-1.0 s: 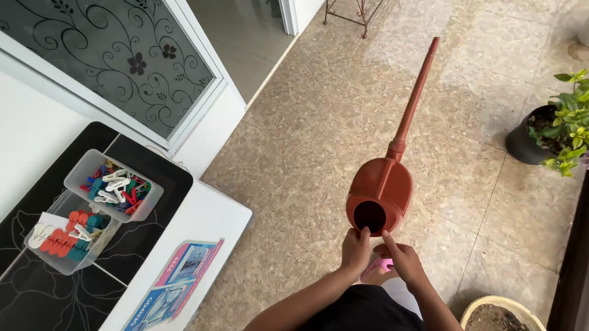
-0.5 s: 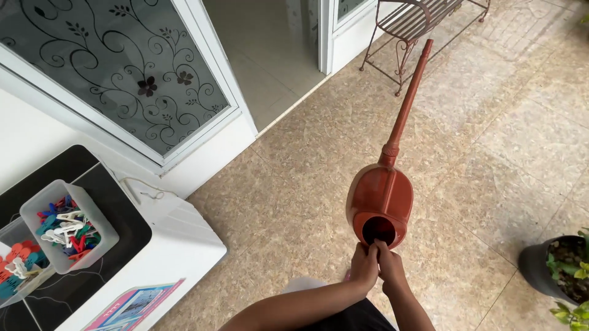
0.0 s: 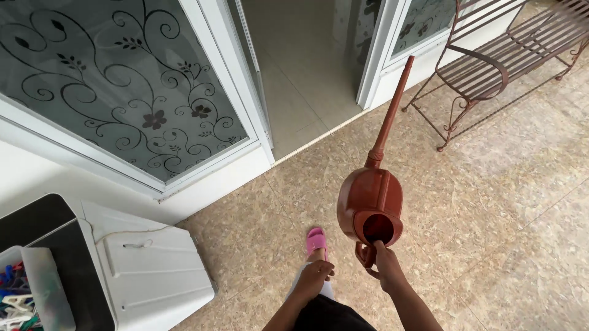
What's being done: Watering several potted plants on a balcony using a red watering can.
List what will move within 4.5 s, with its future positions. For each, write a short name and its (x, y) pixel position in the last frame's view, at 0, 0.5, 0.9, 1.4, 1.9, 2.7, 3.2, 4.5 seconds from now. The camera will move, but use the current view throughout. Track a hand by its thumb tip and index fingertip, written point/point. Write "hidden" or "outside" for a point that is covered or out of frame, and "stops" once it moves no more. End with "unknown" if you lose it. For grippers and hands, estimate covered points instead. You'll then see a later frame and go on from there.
red watering can: (371, 200) (347, 76) (342, 21) outside outside outside outside outside
left hand: (332, 267)/(334, 271) (303, 71)/(302, 76) outside outside outside outside outside outside
right hand: (378, 240)/(365, 247) (368, 102)/(360, 115) (368, 35)/(365, 52) (364, 1)/(358, 17) outside outside outside outside

